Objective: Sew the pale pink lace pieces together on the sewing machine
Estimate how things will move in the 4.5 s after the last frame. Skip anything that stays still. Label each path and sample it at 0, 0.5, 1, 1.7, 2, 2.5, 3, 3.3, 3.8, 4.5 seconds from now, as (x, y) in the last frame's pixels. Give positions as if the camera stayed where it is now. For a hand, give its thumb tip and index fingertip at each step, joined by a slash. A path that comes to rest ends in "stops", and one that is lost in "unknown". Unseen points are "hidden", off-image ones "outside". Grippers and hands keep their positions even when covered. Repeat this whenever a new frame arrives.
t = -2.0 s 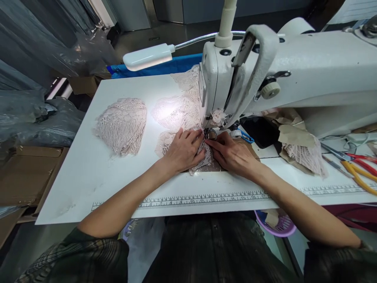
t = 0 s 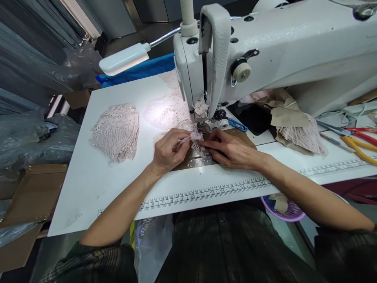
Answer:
pale pink lace piece: (179, 142) (179, 141) (179, 141) (180, 142) (179, 141) (176, 142) (175, 140) (175, 139) (174, 136) (174, 133)
left hand: (189, 141)/(191, 140) (197, 153)/(200, 151) (199, 158)/(201, 157) (201, 161)/(201, 158) (202, 163)/(201, 158) (199, 155)/(200, 150) (195, 149)/(199, 144) (196, 148)/(199, 140) (196, 147)/(197, 135) (193, 143)/(196, 131)
right hand: (212, 154)/(198, 147) (216, 160)/(202, 160) (215, 153)/(200, 147) (214, 152)/(200, 150) (214, 152)/(201, 150) (209, 146)/(199, 139) (210, 144)/(200, 136) (210, 144)/(200, 140) (209, 143)/(202, 136) (215, 132)/(218, 136)

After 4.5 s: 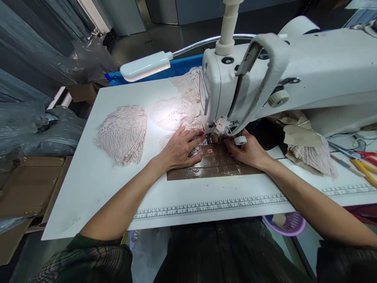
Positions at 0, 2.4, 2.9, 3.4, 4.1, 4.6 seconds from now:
pale pink lace piece: (184, 140) (175, 154) (176, 152) (178, 157) (180, 158) (179, 161)
blue thread snips: hidden hidden hidden hidden (248, 138) (243, 133)
left hand: (203, 152)/(206, 139) (180, 135)/(180, 131) (178, 139)/(178, 132) (172, 150)/(171, 156) (173, 154)/(170, 161) (184, 149)/(180, 128)

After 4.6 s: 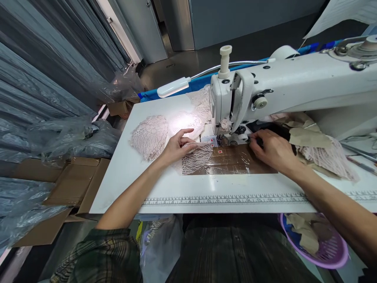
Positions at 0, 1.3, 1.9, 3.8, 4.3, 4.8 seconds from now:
pale pink lace piece: (193, 158) (196, 159) (193, 151) (195, 125) stops
pale pink lace piece: (186, 123) (186, 123) (188, 120) (192, 100) stops
blue thread snips: (250, 135) (209, 146) hidden hidden hidden hidden
left hand: (197, 147)/(194, 131) (206, 148)/(204, 134) (205, 114)/(203, 120) (168, 149)/(169, 153) (193, 155)/(194, 152) (205, 161)/(203, 161)
right hand: (252, 141)/(251, 142) (210, 146)/(217, 153) (215, 152)/(214, 158) unknown

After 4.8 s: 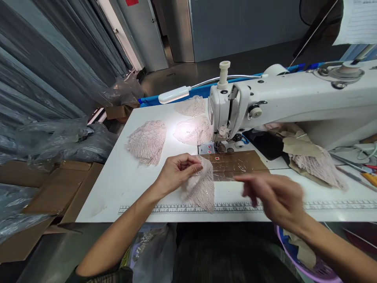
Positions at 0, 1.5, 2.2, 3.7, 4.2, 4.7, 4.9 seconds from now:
pale pink lace piece: (199, 182) (194, 173) (192, 171) (194, 168) (195, 168) (193, 170) (193, 170)
left hand: (202, 167)/(200, 167) (215, 188)/(219, 159) (214, 173)/(214, 171) (212, 171)/(214, 171) (213, 173)/(214, 169) (211, 169)/(212, 159) (211, 169)/(212, 158)
right hand: (242, 181)/(227, 177) (223, 161)/(226, 162) (220, 168)/(216, 168) (228, 164)/(216, 161) (224, 167)/(214, 163) stops

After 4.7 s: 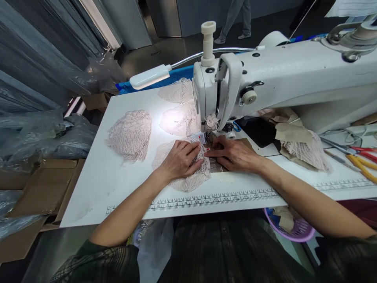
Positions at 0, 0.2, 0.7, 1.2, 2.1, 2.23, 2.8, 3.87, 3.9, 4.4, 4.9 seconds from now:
pale pink lace piece: (183, 164) (183, 164) (183, 163) (183, 157) (184, 158) (185, 158) (184, 157) (187, 155) (187, 155) (188, 152) (187, 152)
left hand: (201, 161)/(202, 151) (202, 162)/(202, 150) (203, 161)/(203, 149) (203, 155)/(206, 145) (204, 157)/(208, 146) (204, 158)/(207, 145) (205, 155)/(207, 144) (197, 130)/(199, 133) (197, 130)/(199, 133) (194, 135)/(196, 138) (192, 121)/(197, 114)
right hand: (216, 157)/(205, 157) (216, 157)/(205, 157) (215, 158)/(205, 157) (216, 157)/(206, 155) (215, 157)/(206, 156) (216, 156)/(206, 155) (217, 156)/(206, 153) (218, 154)/(206, 148) stops

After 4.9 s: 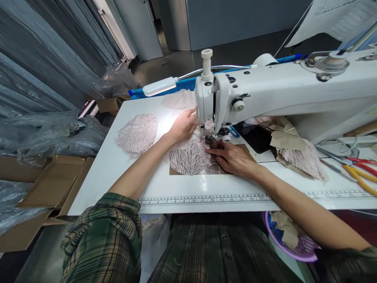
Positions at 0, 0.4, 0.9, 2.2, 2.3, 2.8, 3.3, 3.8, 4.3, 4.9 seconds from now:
left hand: (194, 125)/(200, 119) (176, 168)/(180, 163) (163, 188)/(155, 194) (203, 156)/(205, 157) (203, 155)/(204, 156) (205, 161)/(206, 162) (204, 167)/(206, 166) (204, 169)/(206, 166) (204, 165)/(207, 160) (203, 157)/(208, 156)
right hand: (218, 156)/(206, 151) (217, 156)/(208, 152) (221, 152)/(212, 150) (220, 149)/(211, 146) (222, 147)/(213, 146) (217, 155)/(207, 150) (217, 156)/(206, 149) (217, 158)/(206, 154) (214, 155)/(208, 148) (226, 145)/(224, 146)

